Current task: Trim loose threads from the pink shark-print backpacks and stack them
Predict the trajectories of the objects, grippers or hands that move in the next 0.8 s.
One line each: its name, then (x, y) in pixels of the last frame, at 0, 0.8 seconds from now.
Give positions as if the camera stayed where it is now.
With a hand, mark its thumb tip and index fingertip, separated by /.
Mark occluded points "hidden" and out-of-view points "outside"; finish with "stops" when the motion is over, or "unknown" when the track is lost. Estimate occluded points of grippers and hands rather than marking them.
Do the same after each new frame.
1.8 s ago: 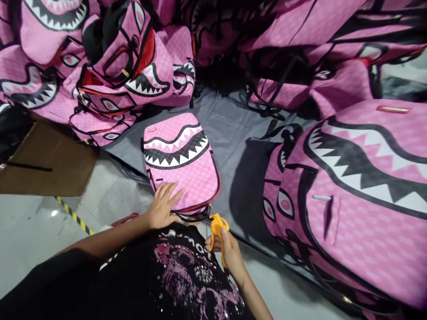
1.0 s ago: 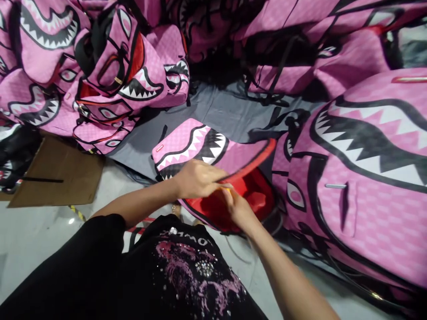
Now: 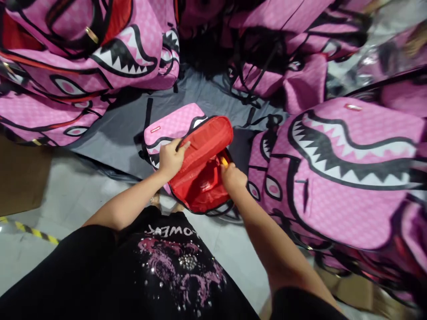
pink shark-print backpack: (190, 158) (216, 144)
left hand: (227, 140)/(224, 149) (263, 165)/(260, 163)

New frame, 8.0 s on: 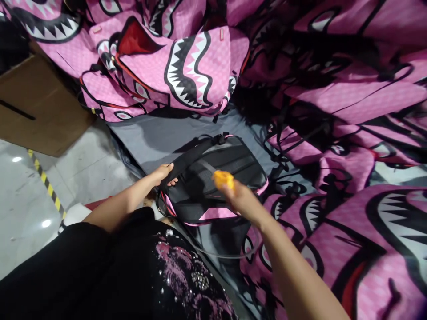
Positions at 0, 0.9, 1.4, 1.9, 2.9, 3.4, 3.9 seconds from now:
yellow air blow gun: (223, 180) (273, 231) (245, 231) (227, 223) (202, 212) (200, 223) hidden
pink shark-print backpack: (213, 180) (212, 173) (211, 175) (215, 170) (222, 162) (223, 161) (219, 161)
left hand: (209, 163)/(213, 169) (242, 215)/(245, 204) (238, 208)/(242, 197) (217, 175)/(217, 176) (213, 162)/(224, 179) (216, 162)/(230, 180) (223, 176)/(227, 181)
right hand: (253, 187)/(253, 191) (310, 240)/(310, 249) (293, 237)/(292, 244) unknown

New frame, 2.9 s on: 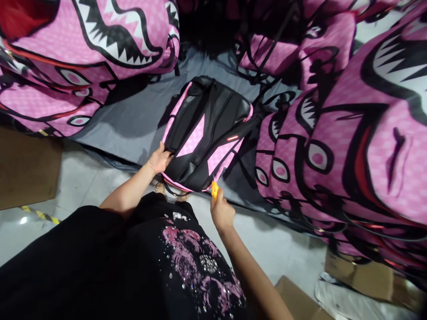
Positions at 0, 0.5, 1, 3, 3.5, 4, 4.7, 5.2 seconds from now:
yellow air blow gun: (215, 190) (219, 200) hidden (224, 194) (226, 177) (227, 164) (226, 189) (224, 182)
pink shark-print backpack: (207, 135) (206, 134) (201, 136) (210, 130) (224, 154) (209, 143) (214, 148) (229, 138)
left hand: (198, 141)/(217, 151) (200, 139)/(223, 148) (214, 147)/(221, 150) (252, 116)/(243, 115) (276, 167)/(262, 162) (272, 146)/(254, 147) (279, 140)/(260, 141) (283, 143)/(263, 140)
right hand: (250, 198)/(257, 190) (252, 210)/(254, 206) unknown

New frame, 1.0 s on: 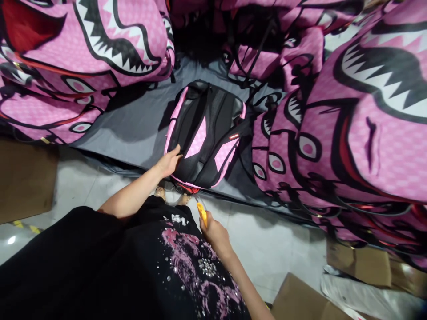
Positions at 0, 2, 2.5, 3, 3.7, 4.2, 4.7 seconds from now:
yellow air blow gun: hidden (230, 191) (230, 175) (229, 163) (231, 187) (227, 181) (220, 170)
pink shark-print backpack: (206, 136) (218, 127) (232, 148) (216, 140) (221, 145) (236, 134) (246, 127)
left hand: (218, 146)/(224, 150) (254, 115)/(245, 114) (280, 158)/(265, 156) (275, 139)/(257, 142) (280, 134)/(262, 138) (284, 136)/(265, 136) (288, 132)/(269, 129)

